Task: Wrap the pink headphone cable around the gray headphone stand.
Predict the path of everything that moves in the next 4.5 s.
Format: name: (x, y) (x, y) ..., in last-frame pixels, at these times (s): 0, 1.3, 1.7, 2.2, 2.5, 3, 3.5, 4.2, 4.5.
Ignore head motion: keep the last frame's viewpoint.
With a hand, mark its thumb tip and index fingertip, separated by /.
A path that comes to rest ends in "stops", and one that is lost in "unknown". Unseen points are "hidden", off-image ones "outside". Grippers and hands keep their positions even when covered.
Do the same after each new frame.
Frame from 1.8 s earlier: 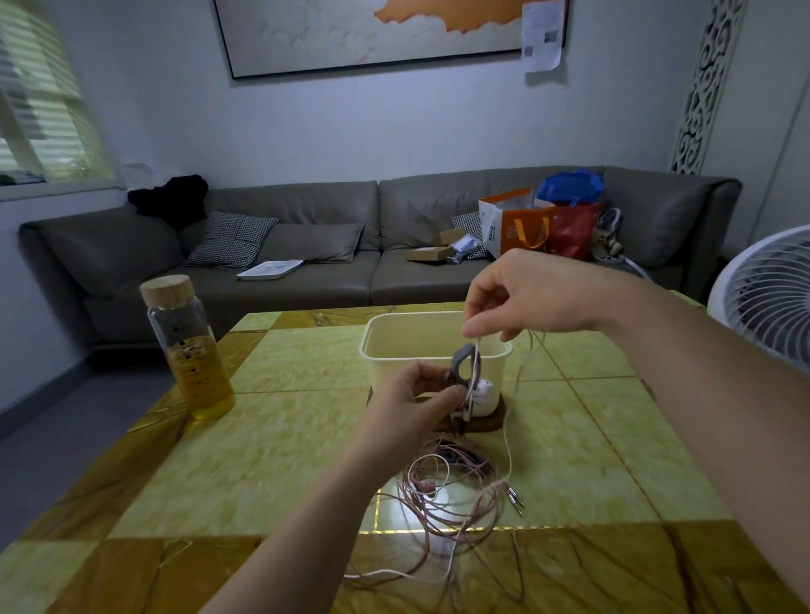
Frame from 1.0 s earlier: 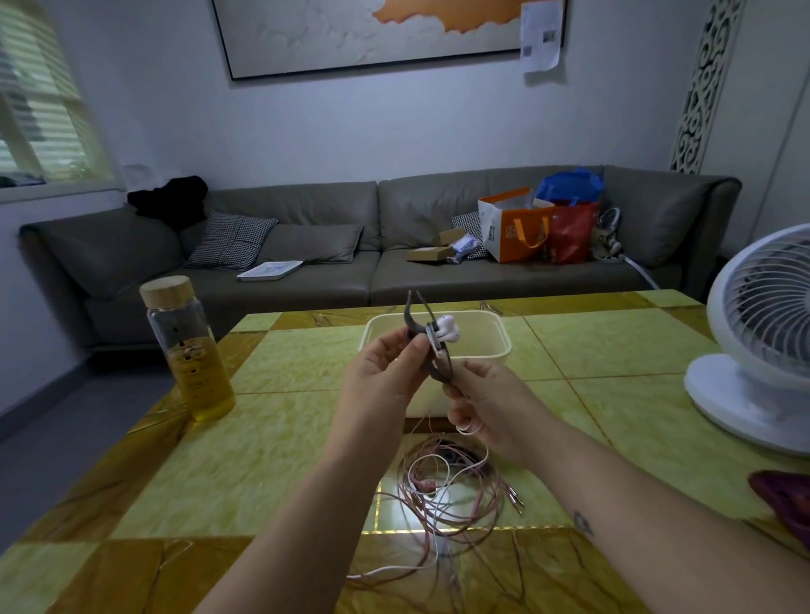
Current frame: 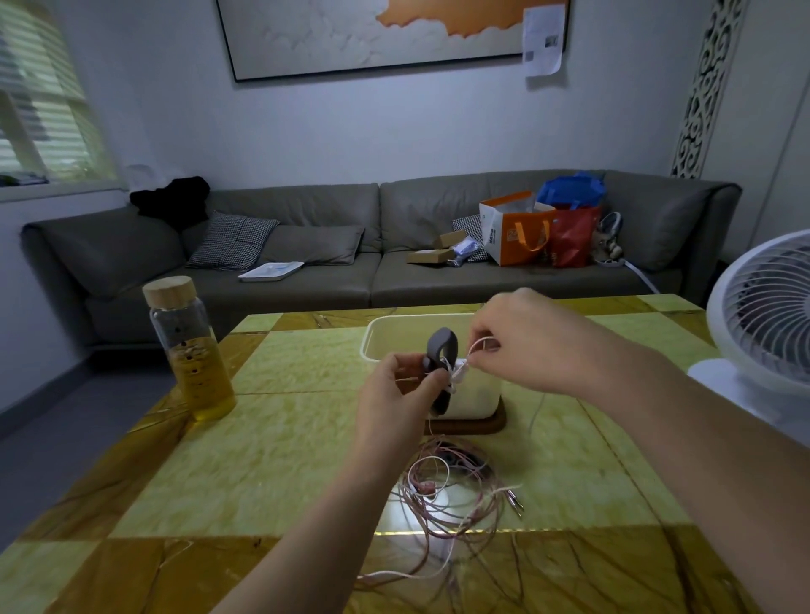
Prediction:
gray cable winder: (440, 367) (415, 336) (408, 345) (422, 351) (420, 348) (419, 352) (420, 361) (432, 360) (432, 363)
white wired earphones: (453, 370) (420, 329) (410, 334) (424, 338) (426, 338) (421, 341) (424, 350) (435, 347) (437, 352)
left hand: (444, 369)/(436, 360) (411, 333)/(430, 323) (404, 339)/(415, 338) (421, 345)/(439, 348) (417, 344)/(427, 337) (414, 346)/(427, 343) (419, 353)/(429, 361) (431, 353)/(443, 360) (429, 356)/(441, 359)
right hand: (464, 345)/(458, 353) (428, 358)/(420, 376) (440, 362)/(442, 384) (455, 361)/(458, 381) (448, 379)/(454, 395) (446, 377)/(451, 402) (447, 387)/(461, 414) (459, 391)/(476, 407) (460, 396)/(471, 419)

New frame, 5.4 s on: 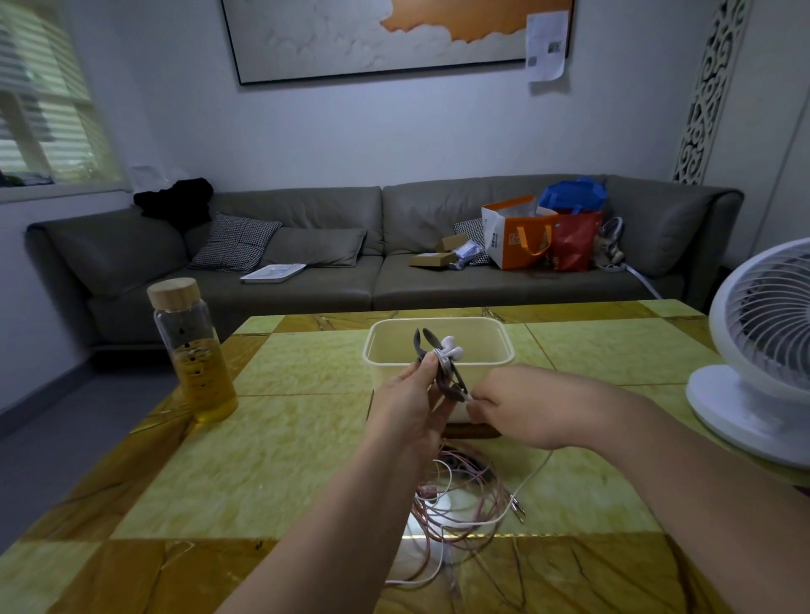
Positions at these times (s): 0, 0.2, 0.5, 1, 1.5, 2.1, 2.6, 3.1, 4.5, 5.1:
gray cable winder: (439, 363) (438, 367) (436, 368) (456, 372) (466, 387) (484, 393) (403, 347) (452, 381) (424, 374) (468, 395)
white wired earphones: (447, 354) (444, 358) (442, 355) (457, 372) (477, 393) (494, 400) (407, 339) (463, 383) (432, 369) (477, 399)
left hand: (440, 356)/(458, 351) (437, 360)/(454, 356) (435, 356)/(457, 355) (459, 368)/(456, 368) (465, 381)/(463, 374) (477, 397)/(487, 384) (400, 343)/(410, 333) (448, 382)/(444, 374) (421, 372)/(421, 366) (458, 399)/(461, 389)
right hand: (467, 397)/(494, 425) (466, 399)/(494, 429) (459, 402)/(480, 432) (450, 370)/(482, 402) (465, 356)/(476, 357) (481, 344)/(479, 356) (435, 377)/(419, 381) (451, 357)/(463, 352) (443, 393)/(441, 405) (465, 366)/(472, 363)

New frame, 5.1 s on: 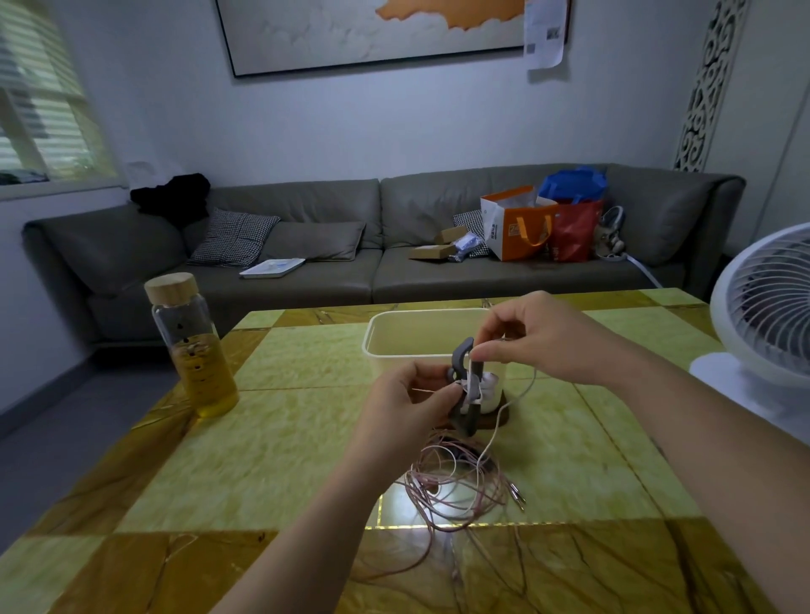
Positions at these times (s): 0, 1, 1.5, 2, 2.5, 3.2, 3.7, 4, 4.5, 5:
gray cable winder: (467, 385) (426, 349) (438, 375) (480, 394) (432, 333) (465, 389) (468, 376) (415, 335) (404, 346) (434, 371)
white wired earphones: (476, 389) (430, 343) (444, 379) (487, 398) (438, 330) (471, 394) (472, 375) (417, 329) (406, 339) (441, 371)
left hand: (457, 389)/(460, 379) (422, 363)/(421, 346) (434, 384)/(429, 371) (461, 406)/(468, 387) (432, 349)/(430, 332) (447, 398)/(454, 380) (459, 383)/(468, 366) (413, 349)/(416, 333) (397, 354)/(399, 344) (426, 379)/(423, 366)
right hand: (464, 356)/(471, 353) (441, 386)/(434, 396) (439, 365)/(444, 369) (488, 335)/(496, 342) (442, 354)/(436, 373) (459, 356)/(478, 351) (455, 350)/(443, 382) (434, 363)/(426, 390) (453, 384)/(450, 399) (444, 348)/(452, 359)

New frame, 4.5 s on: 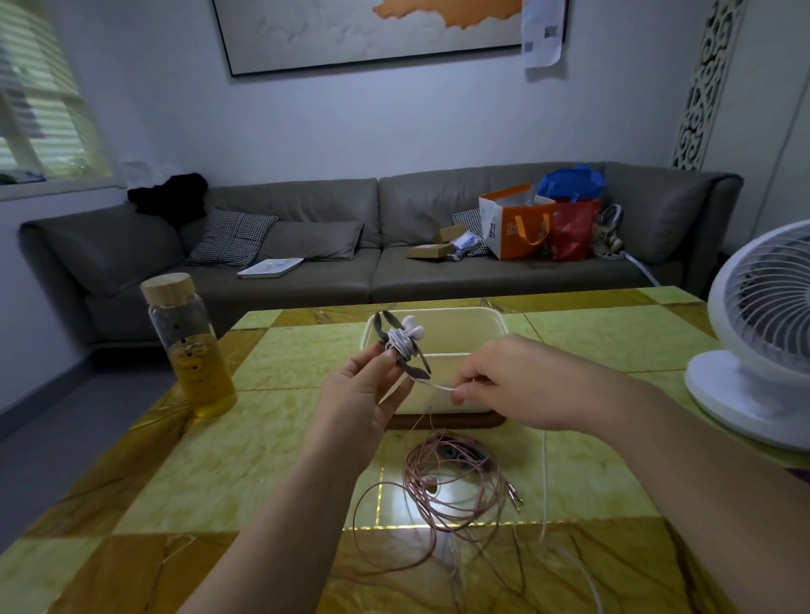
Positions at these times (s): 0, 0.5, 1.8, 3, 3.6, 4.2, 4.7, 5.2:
gray cable winder: (401, 346) (431, 370) (409, 340) (412, 342) (441, 357) (475, 379) (482, 371) (417, 355)
white wired earphones: (404, 338) (439, 370) (412, 335) (413, 336) (443, 351) (481, 382) (488, 372) (418, 349)
left hand: (395, 353)/(396, 343) (423, 378)/(421, 365) (401, 349)/(402, 339) (413, 348)/(424, 341) (438, 361)/(442, 351) (460, 389)/(463, 372) (468, 385)/(472, 364) (413, 364)/(421, 347)
right hand: (451, 383)/(448, 398) (442, 348)/(449, 358) (437, 370)/(427, 377) (482, 372)/(493, 391) (457, 357)/(467, 378) (482, 314)/(492, 326) (463, 360)/(463, 376) (438, 392)/(425, 401)

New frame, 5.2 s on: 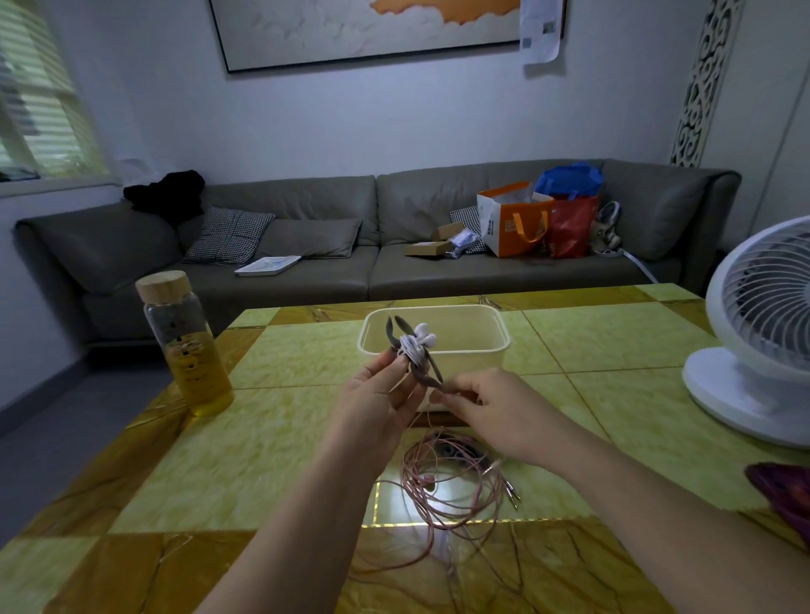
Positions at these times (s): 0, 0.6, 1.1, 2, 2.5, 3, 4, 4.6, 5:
gray cable winder: (414, 353) (461, 392) (485, 387) (422, 361) (449, 378) (449, 391) (434, 405) (427, 389) (418, 380)
white wired earphones: (415, 347) (468, 396) (488, 396) (419, 361) (452, 383) (452, 392) (431, 397) (422, 384) (417, 376)
left hand: (410, 362)/(418, 344) (448, 399)/(449, 383) (453, 398)/(469, 382) (431, 368)/(420, 344) (445, 380)/(464, 347) (452, 385)/(462, 354) (441, 386)/(455, 392) (426, 366)/(450, 374) (408, 345)/(444, 351)
right hand: (435, 391)/(421, 399) (467, 334)/(476, 343) (474, 371)/(466, 379) (457, 346)/(457, 345) (465, 369)/(460, 365) (457, 352)/(452, 349) (440, 383)/(426, 369) (450, 360)/(434, 338) (438, 362)/(424, 339)

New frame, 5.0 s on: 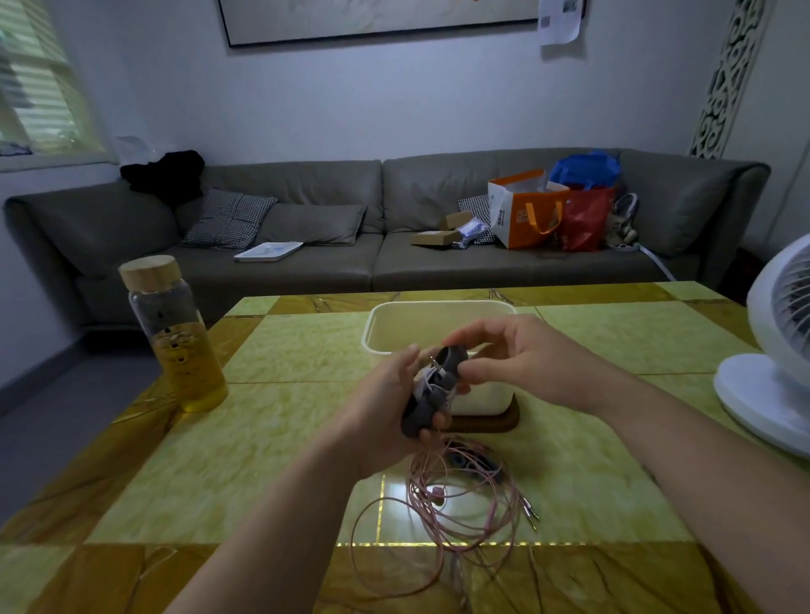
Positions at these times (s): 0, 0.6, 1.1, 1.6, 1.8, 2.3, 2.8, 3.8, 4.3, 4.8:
pink wired earphones: (461, 498) (461, 498) (457, 498) (456, 512) (455, 518) (454, 516) (455, 505) (446, 512) (475, 412) (468, 454)
gray cable winder: (475, 462) (475, 462) (475, 462) (475, 462) (475, 462) (469, 490) (503, 428) (560, 495) stops
left hand: (422, 349)/(462, 357) (416, 393)/(421, 383) (428, 534)/(440, 489) (403, 471)/(409, 464) (403, 496)/(418, 479) (433, 492)/(424, 453) (415, 458)/(414, 453) (377, 474)/(383, 491) (279, 337)/(313, 333) (277, 287)/(291, 294)
right hand: (457, 370)/(441, 344) (476, 340)/(469, 337) (474, 478)/(477, 462) (502, 439)/(489, 446) (484, 473)/(482, 474) (450, 479)/(468, 480) (499, 402)/(503, 414) (464, 470)/(464, 479) (597, 389)/(588, 391) (608, 368)/(592, 368)

